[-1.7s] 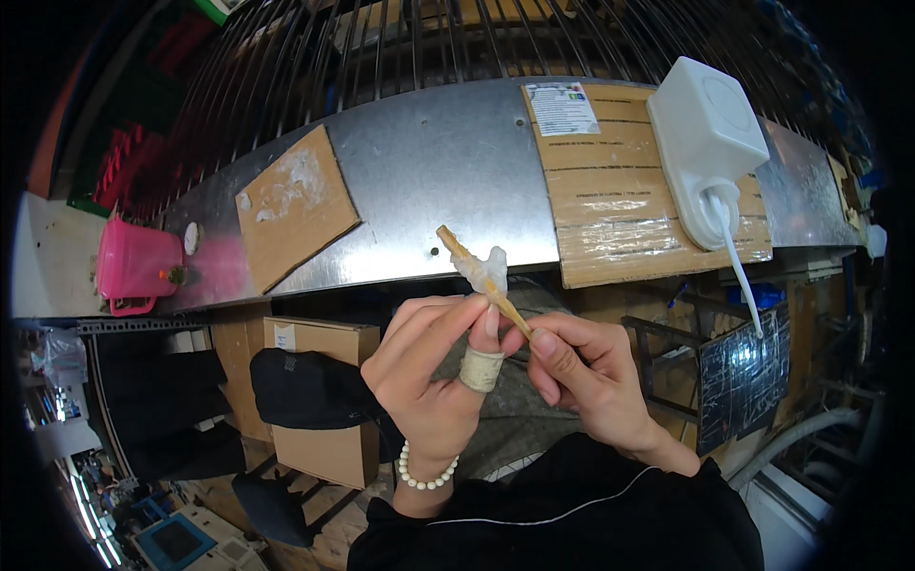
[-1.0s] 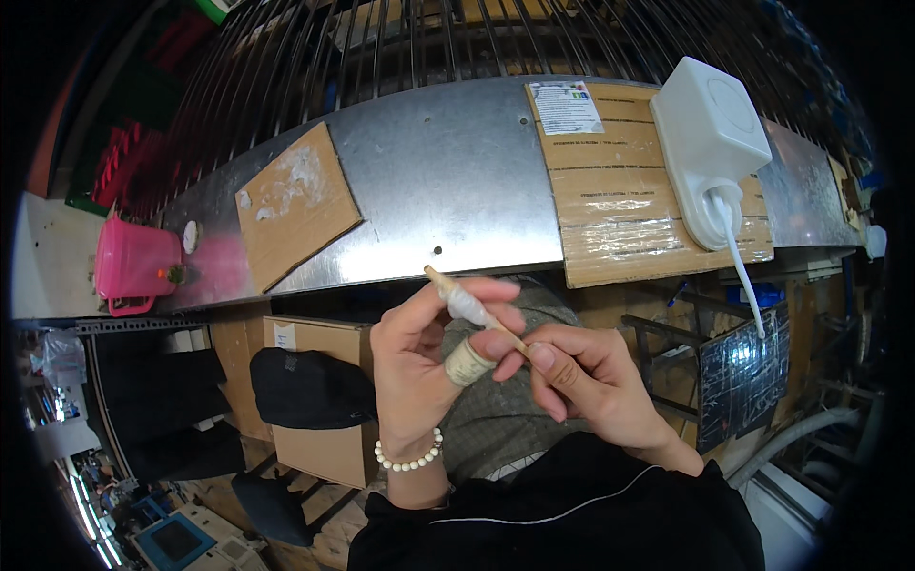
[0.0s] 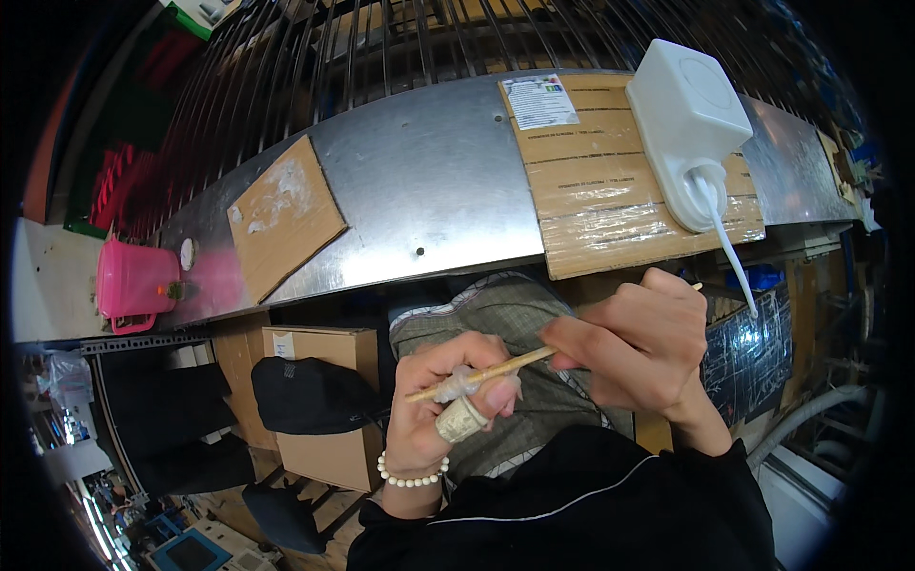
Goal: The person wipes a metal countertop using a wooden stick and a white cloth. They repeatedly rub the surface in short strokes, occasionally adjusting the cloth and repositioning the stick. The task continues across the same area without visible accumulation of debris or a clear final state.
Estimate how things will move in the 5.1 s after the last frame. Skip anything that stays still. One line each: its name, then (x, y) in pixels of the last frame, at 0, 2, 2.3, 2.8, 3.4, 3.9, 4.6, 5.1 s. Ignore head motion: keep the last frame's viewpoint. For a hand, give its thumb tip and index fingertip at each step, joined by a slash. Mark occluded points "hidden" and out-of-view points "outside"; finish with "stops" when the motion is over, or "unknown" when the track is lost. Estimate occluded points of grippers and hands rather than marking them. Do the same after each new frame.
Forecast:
wooden stick: (540, 354) (531, 233) (527, 226) (600, 221) (596, 227) (592, 227) (637, 201) (604, 223)
small white wad: (457, 384) (557, 367) (561, 360) (582, 362) (572, 366) (569, 361) (583, 363) (578, 370)
left hand: (505, 387)/(504, 391) (562, 387)/(548, 339) (563, 373)/(546, 340) (565, 362)/(569, 333) (578, 390)/(568, 338) (578, 378)/(561, 340) (591, 398)/(579, 339) (586, 390)/(564, 363)
right hand: (551, 341)/(558, 329) (540, 284)/(509, 228) (536, 283)/(507, 249) (614, 243)/(565, 263) (613, 240)/(553, 247) (614, 252)/(565, 267) (657, 223)/(606, 235) (632, 239)/(577, 263)

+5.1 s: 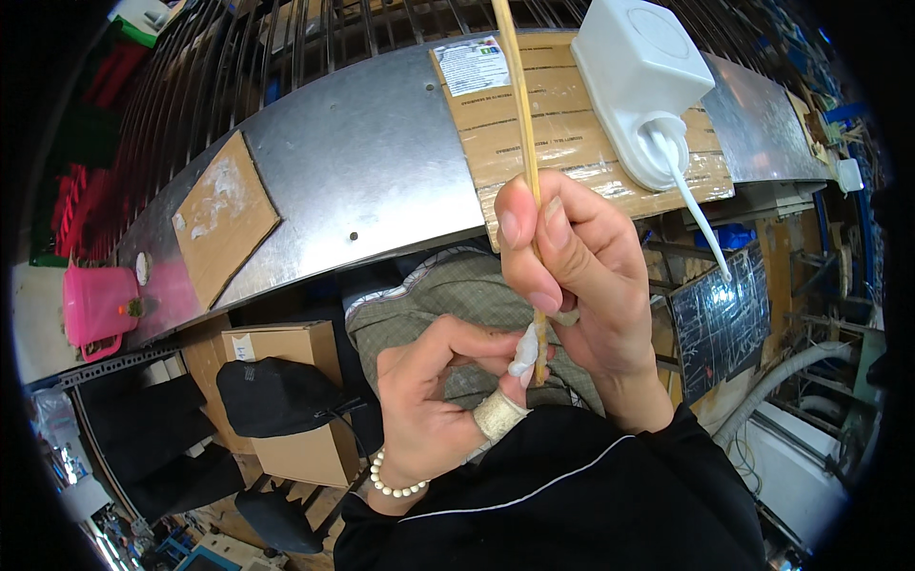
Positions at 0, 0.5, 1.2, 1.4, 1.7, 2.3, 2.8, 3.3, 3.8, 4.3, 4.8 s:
wooden stick: (533, 186) (593, 228) (536, 195) (517, 200) (549, 201) (570, 203) (586, 204) (613, 197) (577, 197) (598, 197) (587, 196)
small white wad: (525, 353) (540, 351) (503, 360) (504, 359) (498, 343) (481, 295) (398, 297) (145, 258) (180, 218) stops
left hand: (535, 375)/(508, 345) (513, 366)/(544, 328) (537, 362)/(520, 351) (531, 372)/(535, 371) (511, 349)/(531, 364) (475, 309)/(496, 299) (416, 314)/(413, 259) (160, 258)/(150, 252) (187, 221)/(180, 211) (178, 226)/(157, 214) (517, 333)/(511, 308)
right hand: (561, 201)/(497, 235) (584, 260)/(609, 218) (539, 220)/(484, 259) (536, 219)/(482, 274) (546, 235)/(492, 263) (568, 363)/(508, 347) (621, 177)/(553, 163) (636, 179)/(594, 166) (597, 176)/(550, 176) (616, 180)/(577, 181) (595, 200)/(537, 174)

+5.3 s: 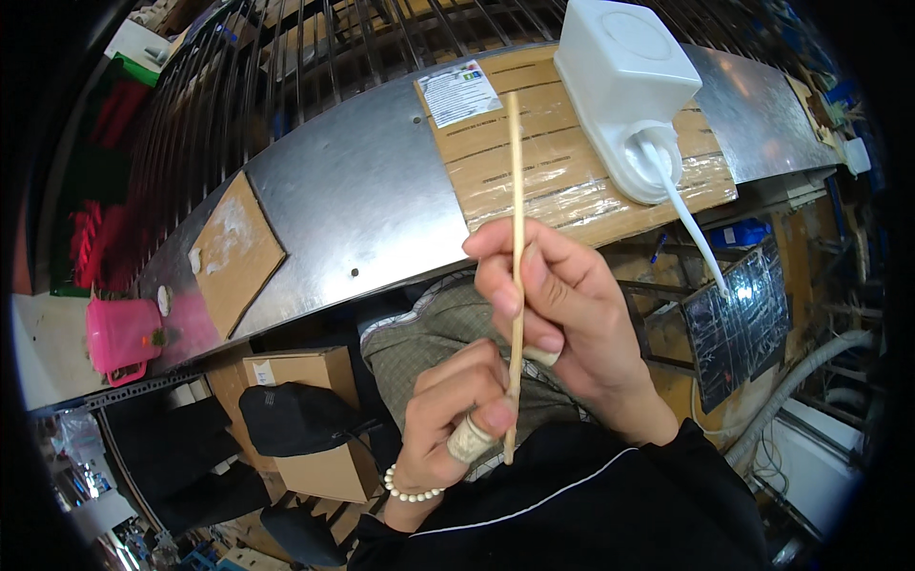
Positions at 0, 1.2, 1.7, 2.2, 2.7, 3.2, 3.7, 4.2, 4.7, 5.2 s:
wooden stick: (518, 278) (551, 279) (556, 262) (711, 223) (652, 211) (512, 298) (390, 323) (337, 215) (352, 222) (345, 217)
left hand: (512, 416)/(499, 423) (498, 381)/(523, 397) (545, 414)/(521, 427) (224, 343)/(235, 320) (203, 276)/(203, 271) (359, 335)/(367, 311) (276, 274)/(274, 244) (244, 277)/(232, 250) (245, 148)/(241, 128) (222, 178)/(220, 167)
right hand: (523, 248)/(452, 251) (561, 248)/(521, 253) (541, 282)/(540, 293) (734, 197)/(746, 192) (690, 197)/(667, 184) (522, 295)/(490, 298) (434, 361)/(398, 303) (376, 245)/(352, 215) (382, 253)/(355, 221) (377, 242)/(353, 222)

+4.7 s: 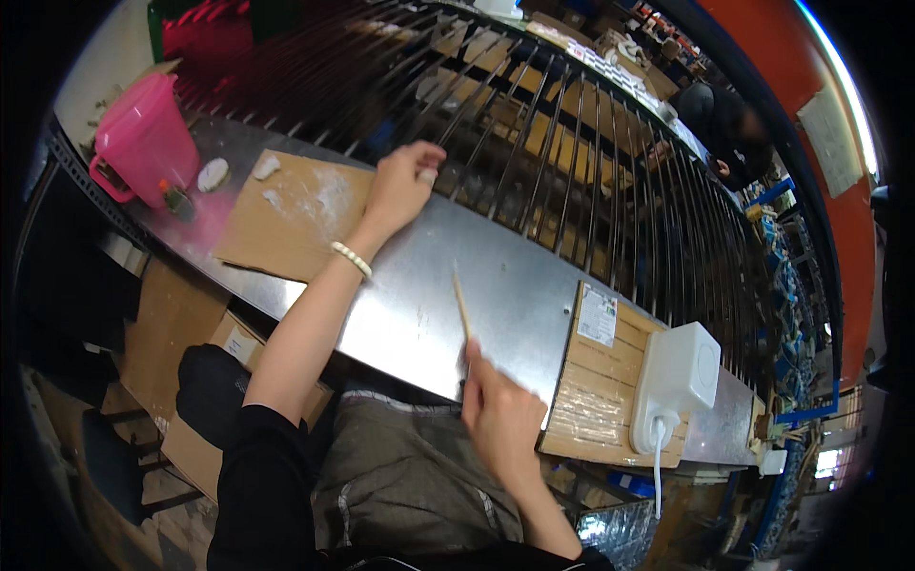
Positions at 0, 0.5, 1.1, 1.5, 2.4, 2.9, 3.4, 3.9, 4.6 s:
wooden stick: (467, 331) (467, 323) (468, 291) (391, 314) (436, 262) (391, 285) (395, 293) (385, 296) (384, 296)
left hand: (424, 170)/(438, 153) (374, 160)/(379, 148) (370, 163)/(375, 154) (375, 171)/(383, 163) (372, 167)/(381, 157) (382, 168)/(388, 159) stops
right hand: (470, 371)/(474, 334) (478, 363)/(473, 334) (461, 337)/(457, 321) (410, 357)/(400, 340) (463, 312)/(446, 275) (404, 328)/(396, 300) (414, 337)/(404, 299) (404, 345)/(395, 308) (398, 340)/(393, 306)

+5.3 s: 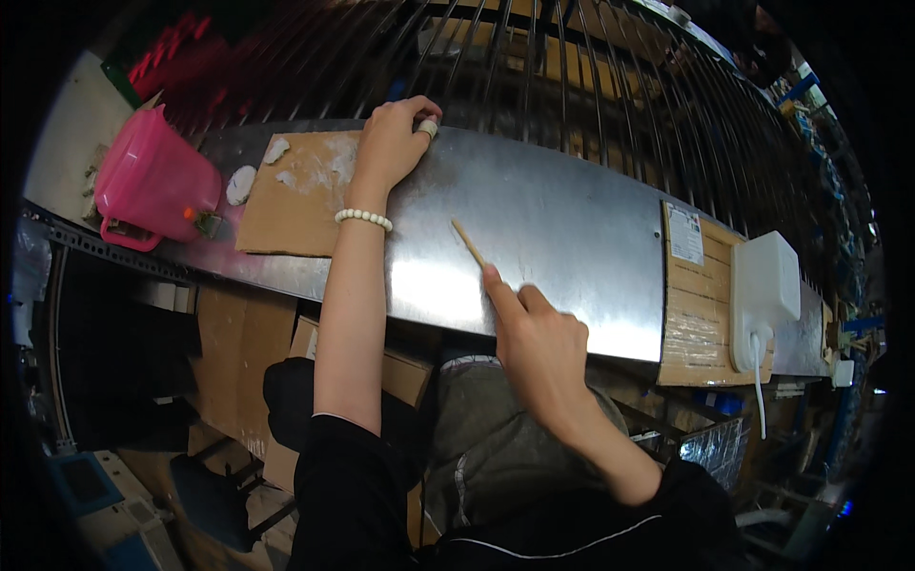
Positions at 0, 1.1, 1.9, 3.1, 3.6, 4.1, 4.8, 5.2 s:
wooden stick: (480, 261) (482, 270) (479, 234) (559, 197) (527, 213) (521, 222) (523, 208) (564, 183)
left hand: (432, 122)/(434, 112) (431, 124)/(434, 114) (432, 119)/(435, 111) (408, 110)/(415, 83) (418, 110)/(429, 90) (410, 118)/(416, 102) (419, 120)/(426, 105) (422, 120)/(429, 107)
right hand: (506, 301)/(493, 264) (510, 315)/(493, 269) (507, 287)/(491, 250) (575, 242)/(560, 208) (556, 265)/(542, 217) (546, 278)/(539, 229) (549, 264)/(541, 217) (567, 235)/(561, 207)

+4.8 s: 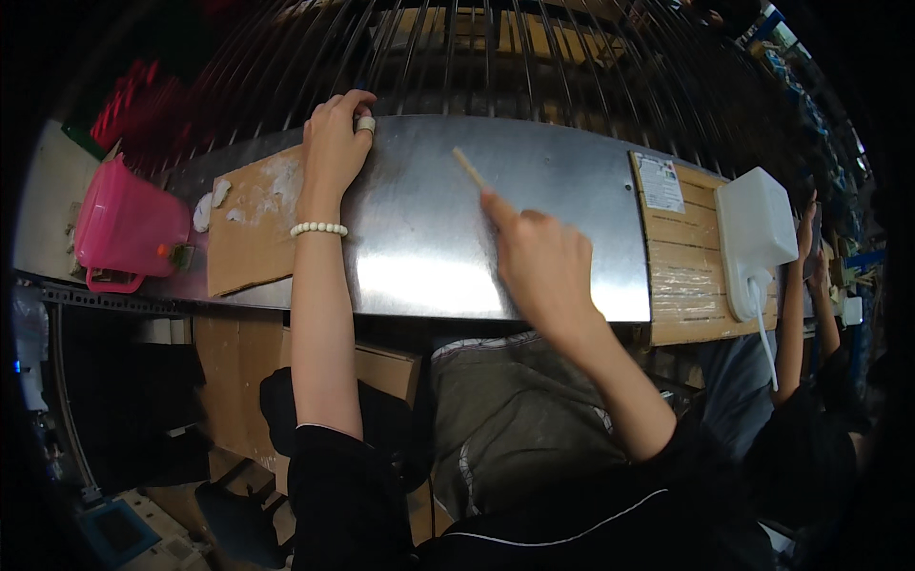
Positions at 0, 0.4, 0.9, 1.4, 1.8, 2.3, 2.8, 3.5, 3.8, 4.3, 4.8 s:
wooden stick: (478, 181) (516, 148) (428, 257) (436, 254) (441, 259) (450, 270) (433, 211) (424, 214) (446, 310) (440, 249) (451, 277)
right hand: (515, 234)/(498, 187) (529, 201)/(519, 174) (490, 284)/(460, 247) (492, 316)/(453, 265) (488, 318)/(455, 266) (489, 323)/(461, 273) (476, 275)/(448, 225) (467, 270)/(438, 223) (495, 350)/(462, 301) (487, 315)/(456, 261) (490, 328)/(462, 279)

